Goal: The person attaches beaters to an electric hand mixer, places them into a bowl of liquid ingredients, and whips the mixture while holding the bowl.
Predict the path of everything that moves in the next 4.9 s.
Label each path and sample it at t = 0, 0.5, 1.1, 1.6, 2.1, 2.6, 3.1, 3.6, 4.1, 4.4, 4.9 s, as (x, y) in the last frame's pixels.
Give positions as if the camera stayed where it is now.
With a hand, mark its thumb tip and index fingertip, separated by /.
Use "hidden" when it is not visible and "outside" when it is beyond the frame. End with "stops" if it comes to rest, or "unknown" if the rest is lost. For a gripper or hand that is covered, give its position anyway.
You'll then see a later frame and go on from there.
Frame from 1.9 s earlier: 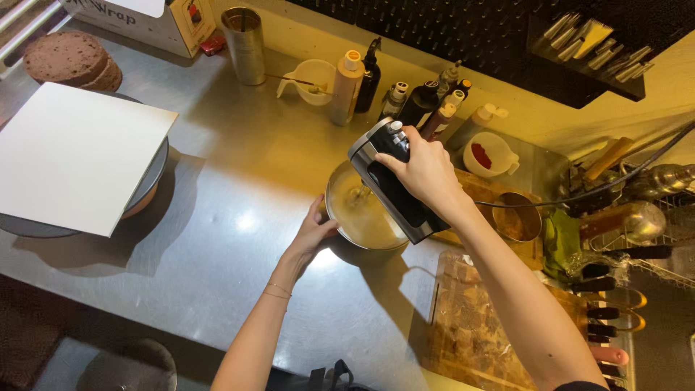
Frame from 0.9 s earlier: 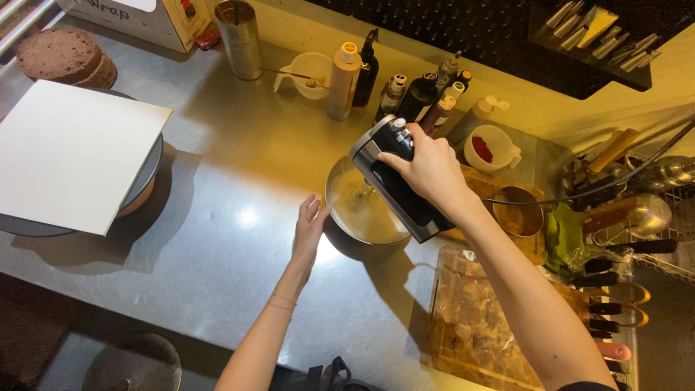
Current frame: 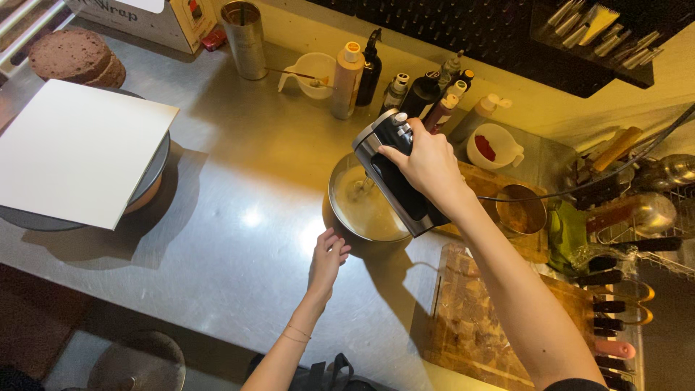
black and silver electric hand mixer: (400, 172) (402, 181) (406, 187) (419, 189) (412, 179) (417, 196) (420, 193) (404, 189) (412, 170) (413, 190) (423, 184)
left hand: (339, 240)/(332, 230) (344, 241)/(335, 231) (360, 237)/(343, 229) (362, 232)/(353, 222) (359, 229)/(347, 219) (356, 230)/(344, 219) (356, 229)/(347, 214) (343, 212)/(338, 197) (366, 235)/(352, 226) (353, 230)/(334, 213) (340, 219)/(330, 204)
right hand: (381, 149)/(409, 124) (382, 159)/(408, 132) (387, 164)/(410, 140) (399, 163)/(422, 139) (397, 157)/(422, 135) (398, 170)/(419, 144) (402, 170)/(425, 145) (386, 167)/(408, 141) (395, 145)/(421, 126) (393, 168)/(414, 142) (403, 160)/(428, 136)

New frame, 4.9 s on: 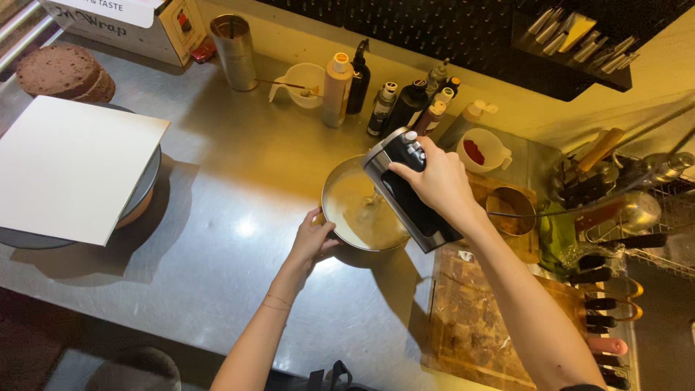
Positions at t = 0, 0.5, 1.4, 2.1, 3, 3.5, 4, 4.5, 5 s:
black and silver electric hand mixer: (410, 189) (399, 182) (397, 189) (396, 185) (395, 182) (409, 192) (397, 188) (395, 187) (390, 194)
left hand: (332, 225)/(321, 210) (322, 215)/(313, 208) (401, 133)/(401, 119) (407, 131)/(395, 129) (401, 133)/(401, 126) (353, 239)/(334, 235) (340, 232)/(329, 218) (314, 202)/(308, 197) (347, 239)/(328, 217)
right hand: (390, 166)/(414, 142) (382, 157)/(406, 137) (380, 165)/(400, 141) (378, 162)/(401, 139) (379, 159)/(400, 143) (384, 168)/(409, 149) (379, 167)/(402, 146) (374, 164)/(396, 141) (367, 175)/(385, 147)

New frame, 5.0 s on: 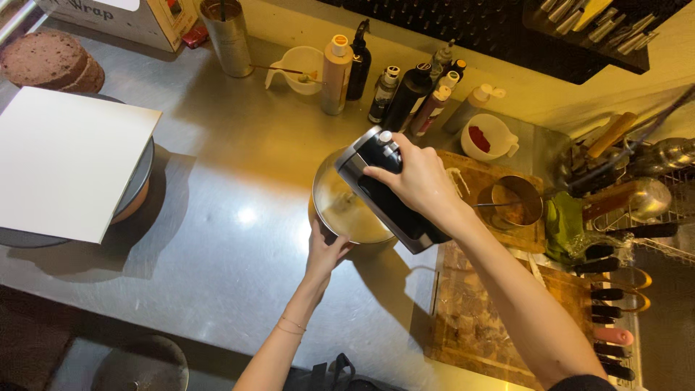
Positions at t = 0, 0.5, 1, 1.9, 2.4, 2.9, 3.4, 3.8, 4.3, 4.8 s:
black and silver electric hand mixer: (391, 189) (406, 189) (395, 189) (397, 184) (406, 197) (399, 190) (405, 199) (398, 183) (397, 192) (399, 181)
left hand: (347, 235)/(328, 212) (318, 201)/(306, 190) (351, 235)/(339, 226) (332, 223)/(319, 212) (345, 239)/(328, 218) (340, 237)/(327, 213) (339, 234)/(327, 212) (313, 205)/(300, 196) (340, 232)/(323, 209) (323, 206)/(311, 197)
right hand: (366, 170)/(386, 139) (382, 167)/(404, 141) (374, 166)/(399, 141) (373, 161)/(396, 136) (380, 174)/(402, 148) (377, 170)/(401, 146) (381, 173)/(403, 146) (376, 159)/(402, 136) (374, 169)/(395, 142) (380, 159)/(405, 137)

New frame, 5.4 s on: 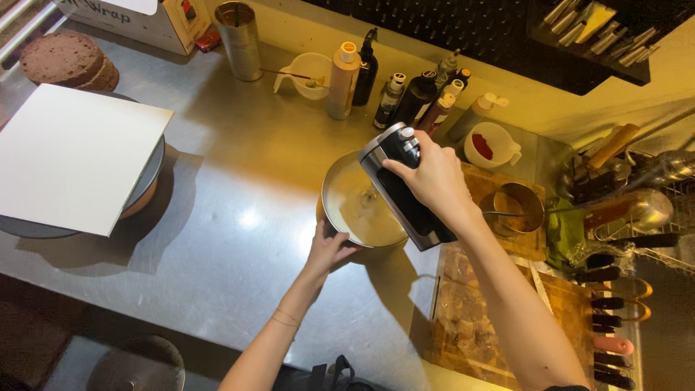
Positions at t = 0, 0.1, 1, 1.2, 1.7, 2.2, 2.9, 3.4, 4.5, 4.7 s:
black and silver electric hand mixer: (405, 186) (400, 185) (401, 186) (401, 199) (408, 200) (395, 184) (398, 188) (399, 201) (391, 182) (389, 183)
left hand: (345, 233)/(326, 218) (336, 221)/(329, 206) (336, 235)/(320, 209) (334, 232)/(320, 206) (312, 205)/(299, 196) (351, 232)/(336, 216) (324, 212)/(306, 201) (354, 244)/(336, 233) (348, 241)/(333, 221) (334, 235)/(322, 205)
right hand: (384, 165)/(407, 141) (380, 163)/(403, 139) (381, 166)/(404, 143) (377, 177)/(396, 149) (385, 176)/(406, 152) (373, 162)/(396, 138) (379, 169)/(398, 145) (376, 179)/(396, 151) (369, 161)/(392, 135) (365, 165)/(386, 138)

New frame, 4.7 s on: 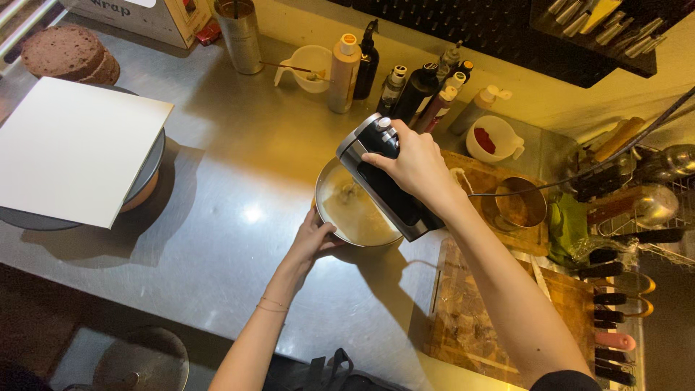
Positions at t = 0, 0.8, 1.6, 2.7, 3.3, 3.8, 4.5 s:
black and silver electric hand mixer: (388, 176) (385, 186) (414, 195) (394, 185) (415, 196) (408, 187) (389, 174)
left hand: (334, 229)/(322, 199) (332, 225)/(318, 194) (350, 239)/(339, 223) (347, 233)/(336, 217) (348, 235)/(334, 218) (346, 234)/(337, 217) (344, 231)/(332, 214)
right hand: (363, 158)/(385, 130) (359, 172)/(376, 138) (389, 175)/(411, 146) (375, 161)/(401, 139) (389, 171)/(411, 143) (386, 160)/(412, 139) (368, 152)/(398, 124)

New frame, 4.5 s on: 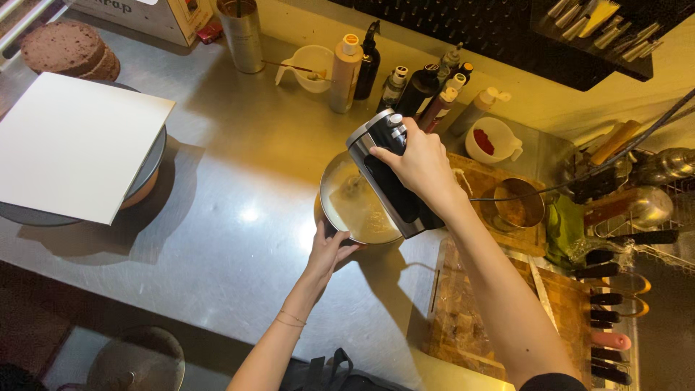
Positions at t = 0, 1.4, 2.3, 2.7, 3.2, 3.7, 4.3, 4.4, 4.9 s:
black and silver electric hand mixer: (393, 173) (395, 192) (389, 170) (402, 184) (393, 177) (405, 181) (410, 190) (404, 182) (407, 172)
left hand: (347, 230)/(334, 213) (343, 230)/(330, 209) (338, 228)/(328, 208) (331, 208)/(318, 199) (353, 233)/(333, 230) (345, 227)/(326, 219) (337, 221)/(329, 205) (337, 221)/(330, 204) (326, 198)/(321, 190)
right hand: (373, 150)/(402, 124) (373, 173)/(399, 144) (367, 149)/(395, 121) (379, 163)/(405, 140) (373, 156)/(402, 129) (386, 161)/(411, 140) (384, 167)/(405, 139) (386, 163)/(408, 139) (386, 147)/(411, 127)

